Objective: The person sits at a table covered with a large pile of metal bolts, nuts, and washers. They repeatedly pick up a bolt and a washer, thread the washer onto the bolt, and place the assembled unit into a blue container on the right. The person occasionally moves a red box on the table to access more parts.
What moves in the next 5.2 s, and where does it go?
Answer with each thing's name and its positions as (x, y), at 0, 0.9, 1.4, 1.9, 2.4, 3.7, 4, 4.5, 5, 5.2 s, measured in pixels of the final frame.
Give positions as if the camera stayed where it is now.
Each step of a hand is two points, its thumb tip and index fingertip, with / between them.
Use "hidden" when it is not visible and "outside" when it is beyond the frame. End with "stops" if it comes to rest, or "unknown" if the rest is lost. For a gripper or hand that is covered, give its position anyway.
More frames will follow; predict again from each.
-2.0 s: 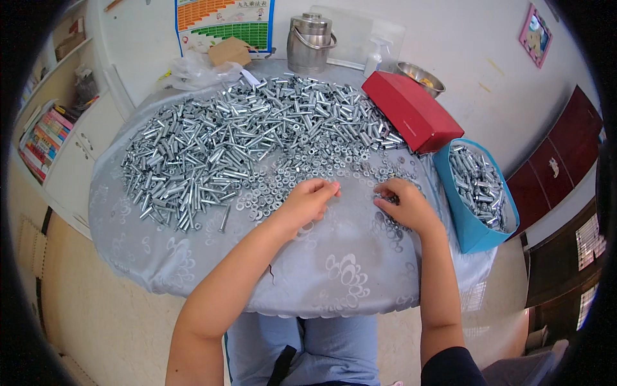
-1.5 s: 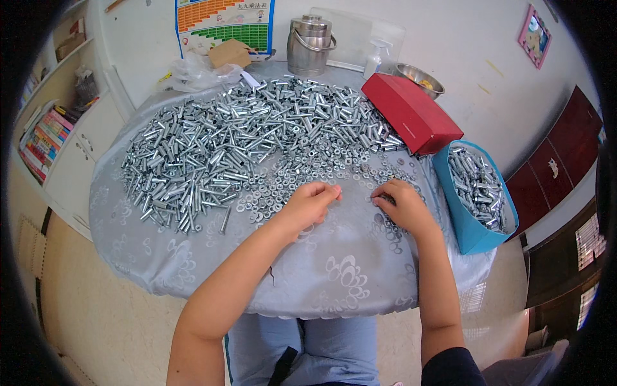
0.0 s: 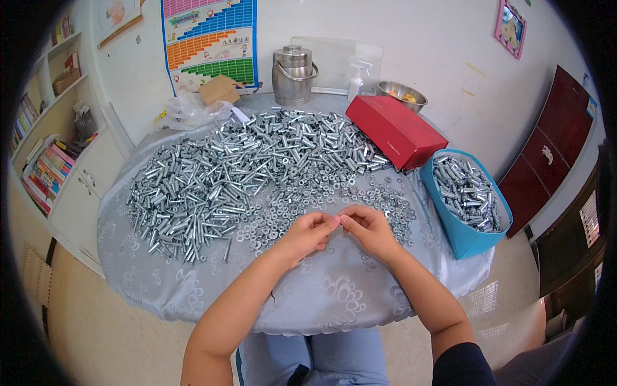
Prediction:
silver sleeved expansion bolt: (334, 226) (328, 226) (326, 227) (317, 224) (318, 224) (325, 234) (326, 233) (329, 235) (324, 232) (324, 232)
small metal washer: hidden hidden hidden hidden (363, 210) (338, 223) (338, 224) hidden hidden hidden
left hand: (337, 218)/(337, 226) (332, 214)/(334, 219) (332, 217)/(339, 221) (321, 214)/(326, 218) (322, 215)/(328, 220) (333, 223)/(336, 227) (333, 221)/(335, 227) (335, 224)/(340, 231) (329, 224)/(336, 233) (328, 224)/(336, 232)
right hand: (341, 222)/(337, 217) (337, 228)/(335, 218) (349, 214)/(350, 208) (375, 209)/(376, 203) (366, 213)/(366, 208) (347, 225)/(345, 219) (346, 226)/(344, 220) (360, 209)/(359, 204) (374, 211)/(372, 199) (376, 213)/(375, 199)

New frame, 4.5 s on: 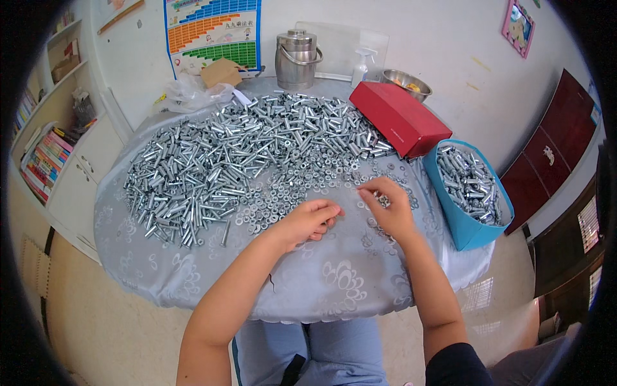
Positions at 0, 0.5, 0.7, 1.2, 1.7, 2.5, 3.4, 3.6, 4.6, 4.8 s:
right hand: (363, 195)/(362, 190) (377, 198)/(375, 186) (379, 200)/(378, 186) (386, 191)/(387, 180) (387, 191)/(388, 186) (389, 190)/(388, 185) (386, 192)/(388, 185) (386, 192)/(388, 186) (390, 217)/(391, 209) (388, 215)/(388, 207)

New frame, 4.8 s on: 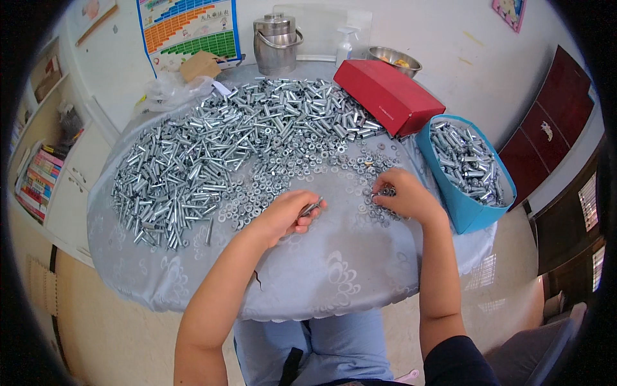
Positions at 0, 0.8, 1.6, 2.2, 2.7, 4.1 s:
silver sleeved expansion bolt: (313, 210) (325, 213) (321, 216) (328, 218) stops
silver hex nut: (374, 194) (335, 206) (331, 211) (335, 212) stops
right hand: (380, 200)/(379, 192) (345, 208)/(342, 199) (339, 211)/(331, 205) (338, 216)/(333, 212) (336, 218)/(332, 207) (330, 222)/(342, 227)

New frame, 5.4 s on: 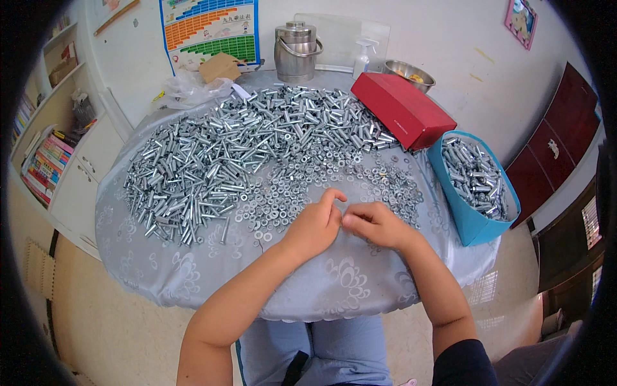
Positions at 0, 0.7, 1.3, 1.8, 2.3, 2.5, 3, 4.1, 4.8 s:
left hand: (334, 207)/(341, 198) (333, 207)/(341, 198) (336, 207)/(342, 197) (335, 206)/(343, 198) (336, 207)/(345, 200) (336, 207)/(345, 200) (336, 207)/(344, 200) (335, 194)/(322, 221) (337, 200)/(326, 216)
right hand: (345, 220)/(350, 228) (342, 229)/(350, 233) (342, 224)/(346, 225) (344, 226)/(355, 234) (343, 228)/(349, 230) (344, 229)/(348, 229) (342, 229)/(347, 231) (350, 207)/(355, 221) (474, 157)/(457, 167)

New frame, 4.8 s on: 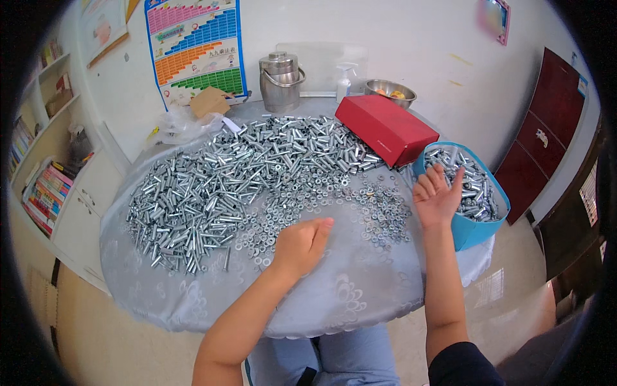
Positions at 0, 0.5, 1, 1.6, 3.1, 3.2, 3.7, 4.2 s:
silver threaded bolt: hidden hidden hidden hidden (241, 183) (243, 183) (279, 194) (280, 194)
left hand: (329, 222)/(320, 238) (326, 217)/(316, 232) (296, 200)/(288, 208) (245, 208)/(246, 201) (242, 187)/(238, 180) (248, 183)/(243, 179) (267, 187)/(265, 187) (267, 188)/(263, 188)
right hand: (456, 166)/(440, 178) (419, 168)/(412, 181) (410, 173)/(406, 184) (423, 172)/(422, 178) (385, 182)/(388, 192) (373, 178)/(376, 186) (349, 162)/(352, 157) (347, 165)/(358, 162)

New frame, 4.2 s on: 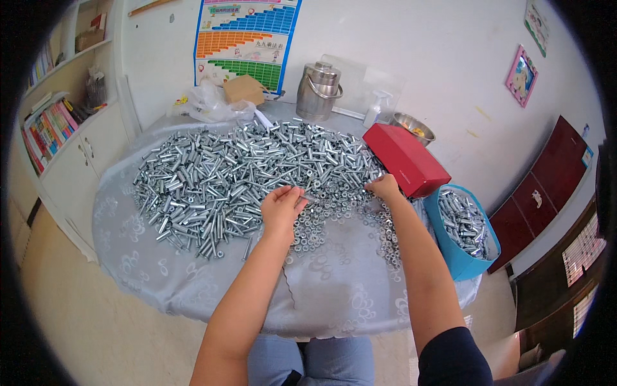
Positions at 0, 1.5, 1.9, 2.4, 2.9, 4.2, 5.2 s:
silver threaded bolt: (308, 198) (331, 211) (343, 212) (355, 220) (352, 225) (333, 223) (343, 229)
silver bolt sleeve: hidden (352, 223) (363, 216) (376, 211) (362, 218) (330, 224) (339, 229)
left hand: (297, 190)/(291, 189) (319, 199)/(314, 196) (331, 205)/(325, 202) (345, 216)/(338, 219) (350, 217)/(345, 221) (331, 207)/(320, 233) (338, 216)/(324, 234)
right hand: (365, 186)/(373, 186) (350, 227)/(353, 218) (361, 221)/(363, 211) (373, 214)/(374, 206) (359, 222)/(358, 220) (368, 228)/(369, 220) (370, 240)/(373, 237)

